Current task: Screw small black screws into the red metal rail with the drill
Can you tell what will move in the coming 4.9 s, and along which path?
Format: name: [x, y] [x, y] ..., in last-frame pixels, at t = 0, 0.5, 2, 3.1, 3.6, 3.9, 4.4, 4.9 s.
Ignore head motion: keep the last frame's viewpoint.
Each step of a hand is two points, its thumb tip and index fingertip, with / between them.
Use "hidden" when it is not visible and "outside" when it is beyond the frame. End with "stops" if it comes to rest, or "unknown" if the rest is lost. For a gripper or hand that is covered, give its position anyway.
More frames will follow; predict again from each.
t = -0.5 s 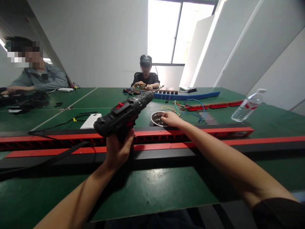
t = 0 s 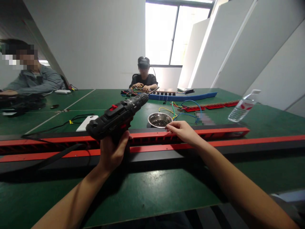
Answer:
black cordless drill: hidden [109, 125] [107, 126] [132, 132] stops
small black screw: [166, 128] [168, 127] [174, 126] [175, 124] stops
right hand: [166, 127]/[166, 131] [169, 125]/[167, 129] [173, 125]/[178, 130] [176, 122]/[178, 127] [175, 122]/[178, 127] stops

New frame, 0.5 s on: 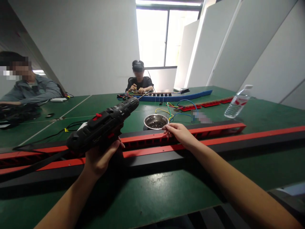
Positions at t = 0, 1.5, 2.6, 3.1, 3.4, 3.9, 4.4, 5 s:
black cordless drill: [101, 130] [99, 131] [125, 136] stops
small black screw: [164, 128] [169, 127] [170, 124] stops
left hand: [120, 141]/[120, 140] [114, 140]/[117, 134] [129, 145]/[129, 150] [128, 146]/[127, 147] stops
right hand: [164, 127]/[163, 130] [168, 126]/[173, 131] [171, 122]/[173, 127] [170, 123]/[173, 128] [169, 123]/[173, 128] stops

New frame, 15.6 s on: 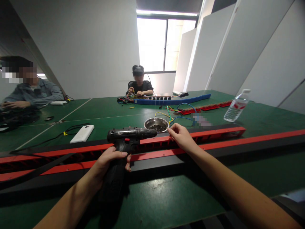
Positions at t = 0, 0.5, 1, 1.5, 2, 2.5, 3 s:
black cordless drill: [126, 141] [126, 141] [126, 141] [126, 141] [125, 140] [111, 132] [119, 131]
small black screw: [167, 130] [167, 130] [167, 130] [167, 130] [167, 130] [165, 147] [168, 150]
left hand: [128, 153]/[128, 156] [129, 154]/[129, 156] [129, 154]/[130, 156] [128, 153]/[129, 156] [128, 153]/[128, 156] [109, 153]/[116, 134] [117, 151]/[120, 141]
right hand: [166, 128]/[171, 133] [166, 128]/[171, 133] [166, 128]/[171, 133] [166, 128]/[171, 133] [166, 128]/[171, 133] [166, 152]/[163, 146] [168, 152]/[166, 151]

